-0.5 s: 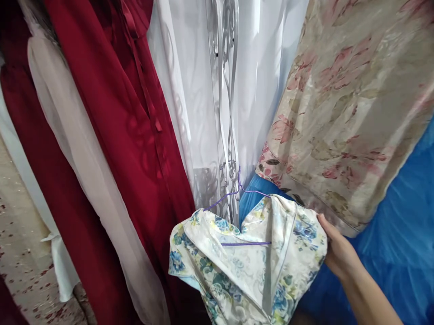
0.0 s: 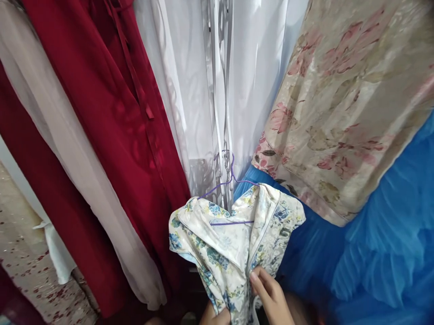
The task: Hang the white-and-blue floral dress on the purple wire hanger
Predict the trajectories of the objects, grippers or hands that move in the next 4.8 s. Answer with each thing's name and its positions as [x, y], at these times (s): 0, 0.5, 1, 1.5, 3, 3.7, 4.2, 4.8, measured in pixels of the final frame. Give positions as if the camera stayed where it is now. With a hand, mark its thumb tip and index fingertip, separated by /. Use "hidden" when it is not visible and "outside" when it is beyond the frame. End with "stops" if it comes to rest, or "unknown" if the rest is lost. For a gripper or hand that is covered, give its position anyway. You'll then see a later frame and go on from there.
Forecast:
white-and-blue floral dress: [234, 253] [226, 257] [239, 249] [232, 249] [246, 257] [258, 284] [269, 310] [214, 245]
right hand: [249, 278]/[254, 292] [237, 282]/[242, 300] [262, 305]/[264, 320] [247, 246]/[251, 260] [269, 263]/[268, 276] unknown

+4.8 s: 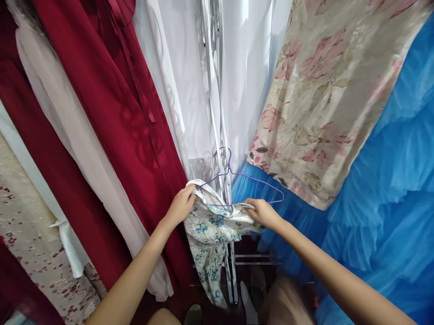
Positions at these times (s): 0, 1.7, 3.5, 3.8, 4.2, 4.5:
white-and-blue floral dress: [216, 230] [223, 237] hidden [213, 239] [228, 228] [227, 229]
purple wire hanger: [234, 185] [226, 183] [220, 181] stops
left hand: [195, 193]/[199, 194] [182, 212]/[174, 202] unknown
right hand: [244, 205]/[243, 208] [281, 204]/[260, 211] unknown

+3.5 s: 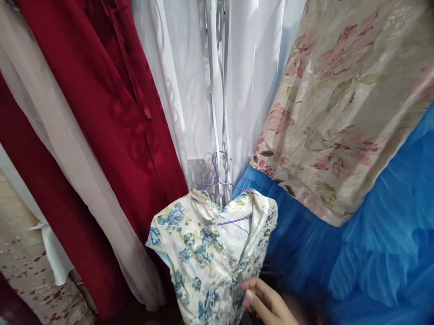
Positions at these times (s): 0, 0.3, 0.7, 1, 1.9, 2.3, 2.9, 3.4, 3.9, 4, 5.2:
white-and-blue floral dress: hidden [209, 254] [226, 242] [225, 244] [222, 259] [222, 239] [235, 262] [269, 288] [253, 246] [251, 249] [231, 241]
purple wire hanger: [220, 195] [220, 195] [220, 195] [220, 195] [220, 195] [220, 195] [220, 195] [220, 195] [220, 195] [220, 195] [215, 180]

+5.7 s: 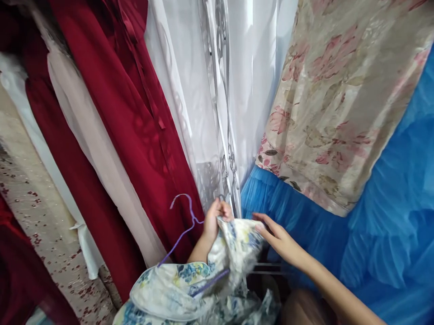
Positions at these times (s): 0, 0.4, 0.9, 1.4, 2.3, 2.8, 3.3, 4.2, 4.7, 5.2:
white-and-blue floral dress: [203, 284] [245, 255] [246, 244] [241, 246] [235, 248] [234, 243] [244, 240] [239, 235] [248, 243] [253, 228]
purple wire hanger: [193, 244] [248, 200] [243, 183] [236, 189] [241, 187] stops
right hand: [257, 230]/[250, 225] [309, 211]/[307, 217] [305, 197]/[304, 203] [294, 199]/[290, 204] [276, 250]/[276, 254] [243, 266]/[245, 270] [251, 280]/[256, 287] [244, 192]/[255, 205] [247, 199]/[252, 207] [249, 242]/[253, 253]

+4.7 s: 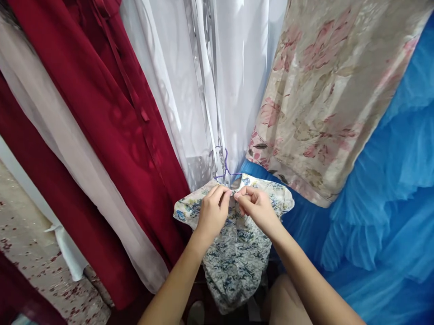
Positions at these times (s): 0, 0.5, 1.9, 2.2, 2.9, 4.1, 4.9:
white-and-blue floral dress: [234, 239] [241, 223] [267, 236] [246, 237] [236, 232] [196, 244] [221, 251]
purple wire hanger: [227, 178] [227, 178] [227, 178] [227, 178] [229, 180] [206, 182] [211, 189]
left hand: [231, 194]/[235, 195] [179, 213]/[180, 213] [238, 252]/[234, 258] [205, 237]/[203, 242] [198, 191]/[195, 184] [249, 166]/[244, 176] unknown
right hand: [234, 195]/[239, 203] [236, 237]/[240, 247] [286, 167]/[290, 170] [263, 176]/[263, 178] [269, 184]/[264, 186] unknown

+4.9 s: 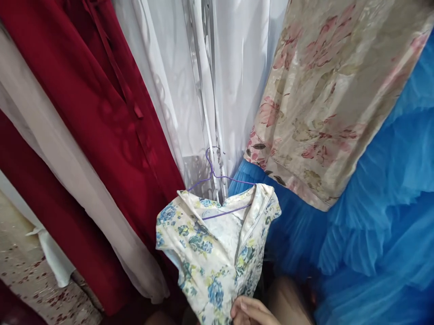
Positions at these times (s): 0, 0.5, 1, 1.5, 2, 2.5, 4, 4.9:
white-and-blue floral dress: [217, 253] [209, 242] [219, 234] [222, 236] [219, 230] [237, 247] [278, 255] [219, 257]
right hand: [241, 293]/[233, 308] [221, 263]/[225, 281] [224, 252]/[227, 267] [217, 190]/[217, 199] [221, 217]/[227, 228] [254, 251]/[259, 269] [274, 229]/[283, 233] [240, 192]/[234, 187]

